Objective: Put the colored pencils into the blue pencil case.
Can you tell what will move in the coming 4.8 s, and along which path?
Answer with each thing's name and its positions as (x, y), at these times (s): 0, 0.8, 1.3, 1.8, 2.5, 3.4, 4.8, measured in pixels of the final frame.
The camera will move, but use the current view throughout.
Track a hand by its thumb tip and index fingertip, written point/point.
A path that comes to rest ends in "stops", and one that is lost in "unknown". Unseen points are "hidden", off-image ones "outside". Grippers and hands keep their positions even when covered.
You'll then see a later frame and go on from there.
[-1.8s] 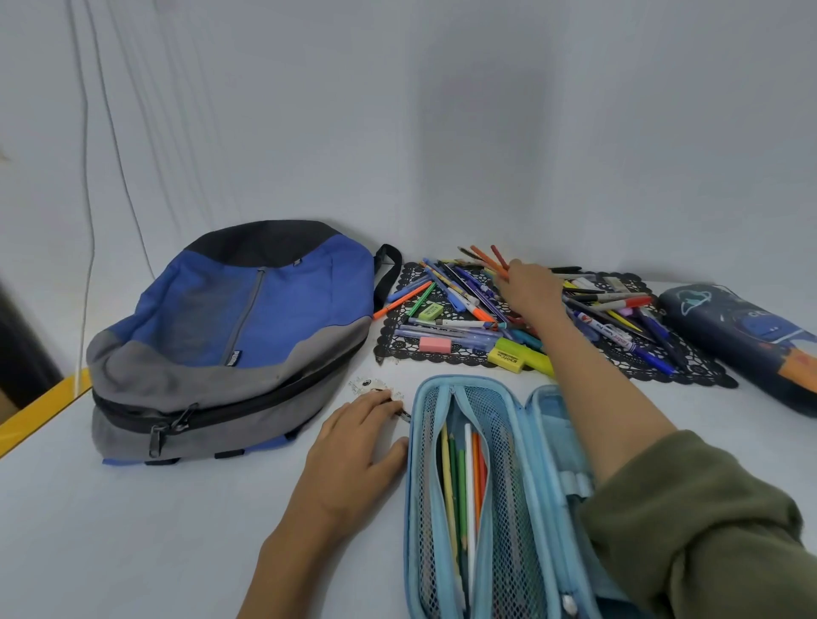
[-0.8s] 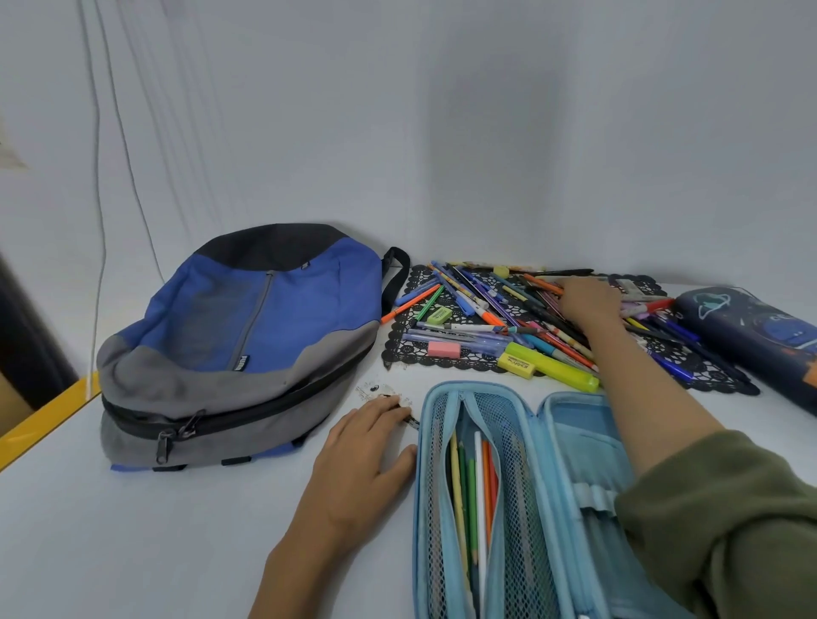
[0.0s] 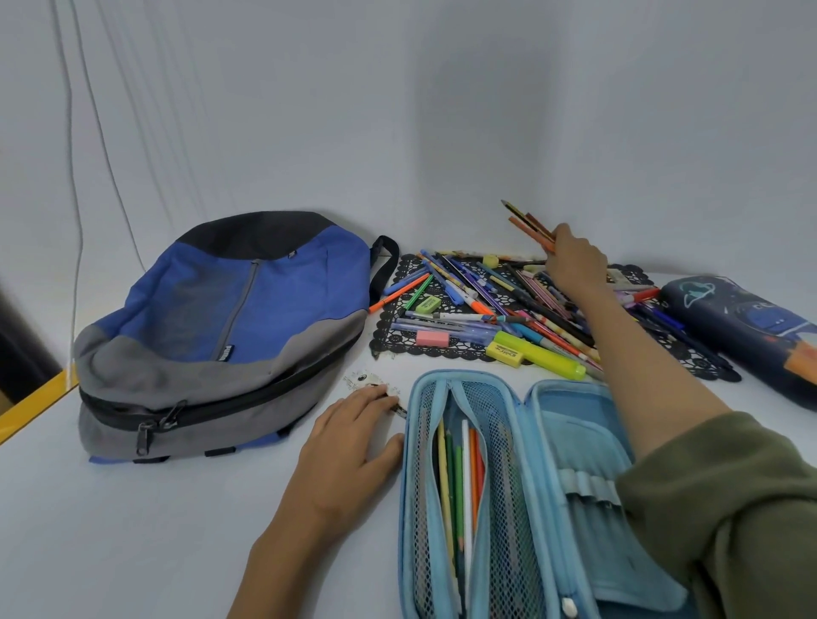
bunch of orange, black and pink pencils: (550, 243) (533, 277) (520, 266) (492, 267) (465, 319) (523, 320) (460, 449)
left hand: (400, 433)/(401, 390) (399, 434)/(400, 390) (399, 434)/(400, 393) (406, 432)/(404, 393) (453, 373)/(439, 359) (459, 369)/(472, 349) (424, 424)/(426, 432)
right hand: (545, 246)/(556, 243) (522, 289)/(542, 282) (506, 271)/(522, 275) (450, 249)/(482, 278) (393, 323)/(450, 369) (467, 266)/(502, 323) (449, 381)/(444, 385)

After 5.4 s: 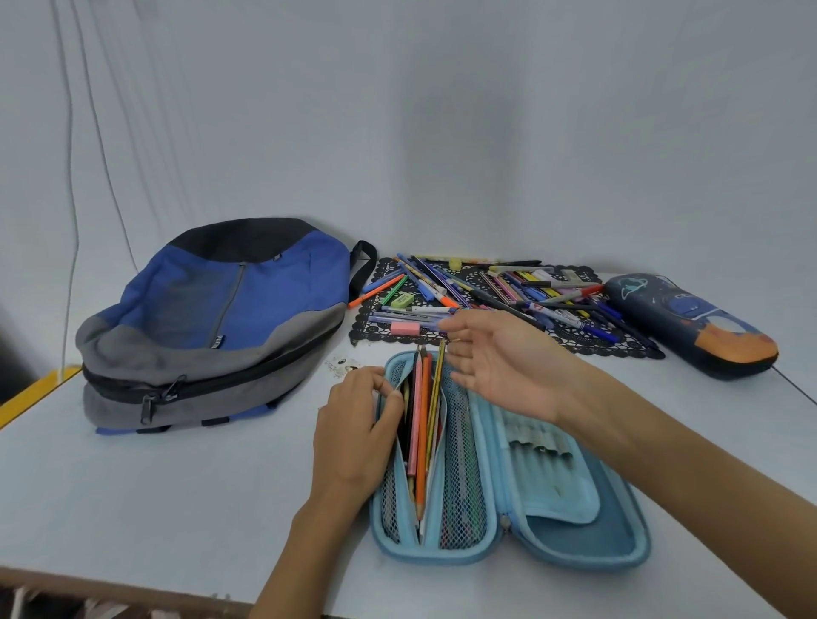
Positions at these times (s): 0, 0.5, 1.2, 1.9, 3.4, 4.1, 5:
bunch of orange, black and pink pencils: (423, 428) (421, 433) (421, 453) stops
left hand: (395, 389)/(396, 397) (392, 390)/(395, 398) (394, 392)/(394, 397) (393, 390)/(394, 394) (417, 414)/(406, 381) (433, 428)/(427, 391) (435, 442)/(428, 418)
right hand: (441, 336)/(422, 325) (438, 361)/(416, 339) (403, 401)/(407, 355) (406, 408)/(401, 348) (419, 393)/(408, 369) (418, 386)/(406, 341) (428, 400)/(404, 365)

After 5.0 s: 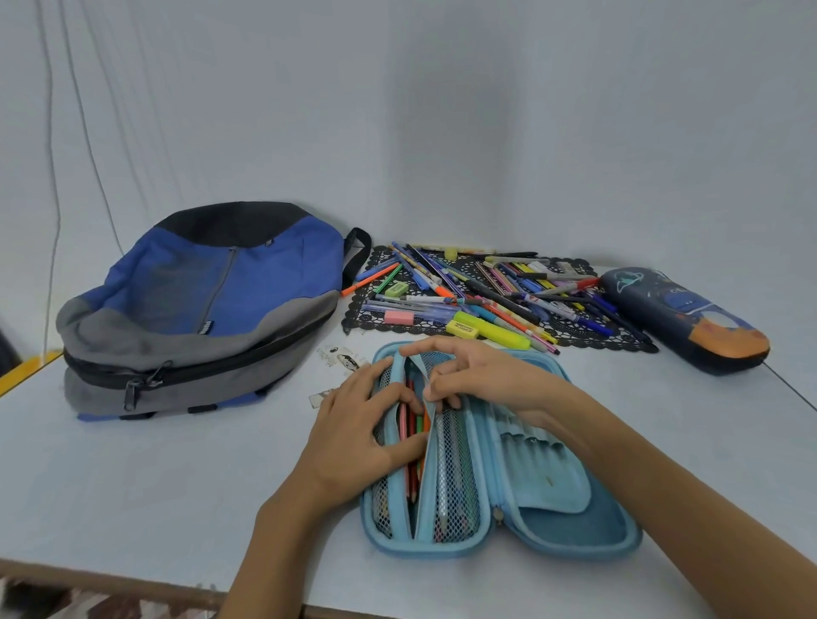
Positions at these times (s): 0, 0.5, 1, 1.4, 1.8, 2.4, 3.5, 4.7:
left hand: (428, 433)/(421, 408) (423, 449)/(421, 405) (397, 417)/(412, 383) (415, 415)/(414, 357) (406, 422)/(416, 353) (397, 408)/(415, 356) (377, 369)/(397, 347) (354, 401)/(359, 367)
right hand: (421, 390)/(398, 355) (408, 393)/(395, 369) (417, 403)/(419, 383) (416, 396)/(421, 384) (417, 397)/(425, 389) (419, 400)/(429, 390) (421, 388)/(423, 377) (478, 268)/(470, 272)

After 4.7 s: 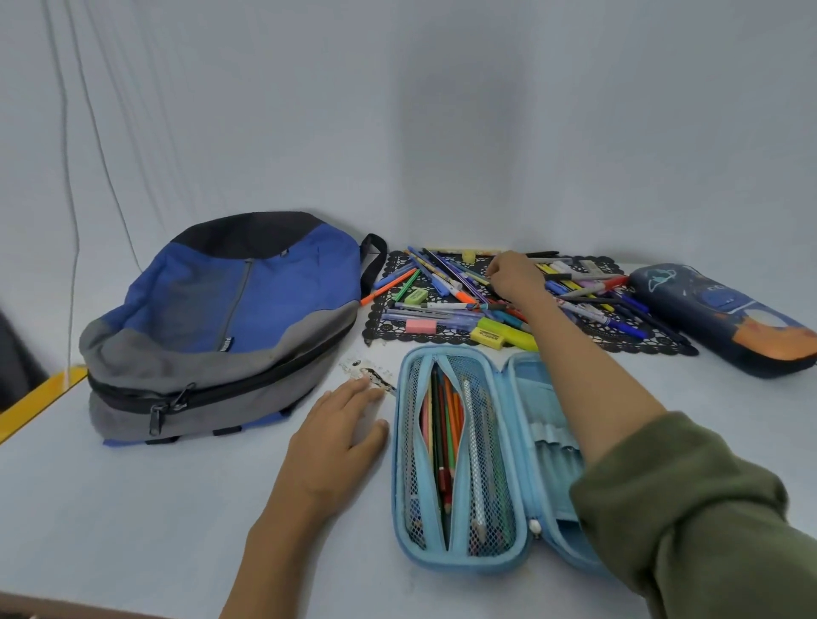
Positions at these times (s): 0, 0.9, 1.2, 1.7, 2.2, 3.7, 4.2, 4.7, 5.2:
bunch of yellow, teal and maroon pencils: hidden (503, 251) (509, 261) (524, 257) (518, 273) (570, 267) (566, 276) (571, 253) (547, 260)
right hand: (500, 271)/(491, 275) (509, 272)/(509, 269) (508, 268)/(515, 277) (517, 259)/(526, 265) (515, 283)/(525, 277) (563, 287)/(569, 288) (563, 291)/(577, 291) (560, 261)/(561, 265) (540, 272)/(547, 276)

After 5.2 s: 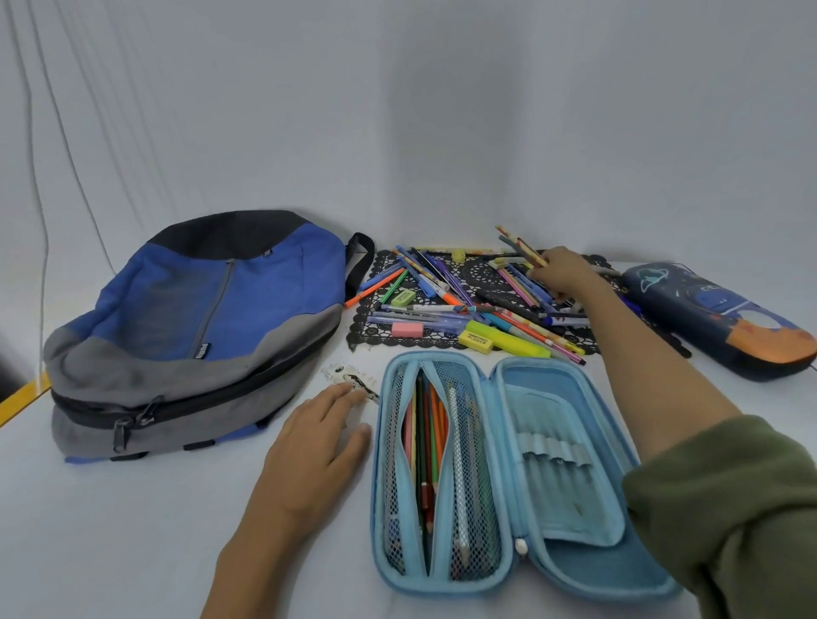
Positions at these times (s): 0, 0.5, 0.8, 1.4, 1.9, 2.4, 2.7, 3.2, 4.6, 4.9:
bunch of yellow, teal and maroon pencils: (539, 260) (533, 278) (534, 265) (500, 269) (486, 277) (493, 324) (494, 308) (441, 370) (430, 438) (429, 439)
left hand: (363, 424)/(366, 388) (363, 427)/(366, 376) (364, 426)/(365, 374) (366, 421)/(374, 389) (444, 358)/(479, 340) (456, 367)/(473, 344) (416, 357)/(428, 334) (395, 402)/(387, 420) (422, 411)/(407, 425) (394, 398)/(395, 415)
right hand: (531, 273)/(538, 277) (532, 293)/(540, 287) (524, 272)/(536, 288) (476, 246)/(474, 268) (449, 248)/(426, 271) (452, 278)/(465, 326) (453, 253)/(485, 315) (407, 318)/(418, 345) (412, 357)/(415, 327) (412, 376)/(409, 335)

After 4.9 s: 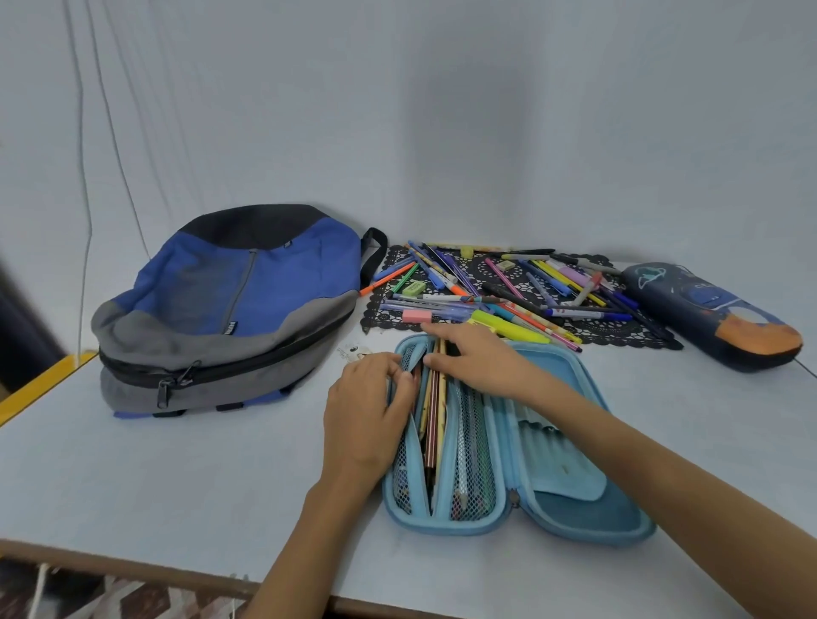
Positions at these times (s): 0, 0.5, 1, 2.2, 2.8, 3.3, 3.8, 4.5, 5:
bunch of yellow, teal and maroon pencils: (434, 411) (433, 418) (431, 419) (432, 428) (432, 434) (431, 415) stops
left hand: (404, 370)/(404, 385) (406, 373)/(405, 385) (407, 369)/(407, 381) (430, 386)/(438, 358) (435, 393)/(449, 373) (448, 389)/(445, 365) (439, 394)/(436, 356) (444, 411)/(438, 355) (424, 394)/(427, 353)
right hand: (421, 353)/(419, 318) (430, 345)/(414, 312) (414, 362)/(410, 315) (431, 380)/(425, 325) (439, 355)/(427, 322) (441, 354)/(436, 328) (439, 354)/(435, 330) (437, 359)/(433, 337) (433, 371)/(424, 352)

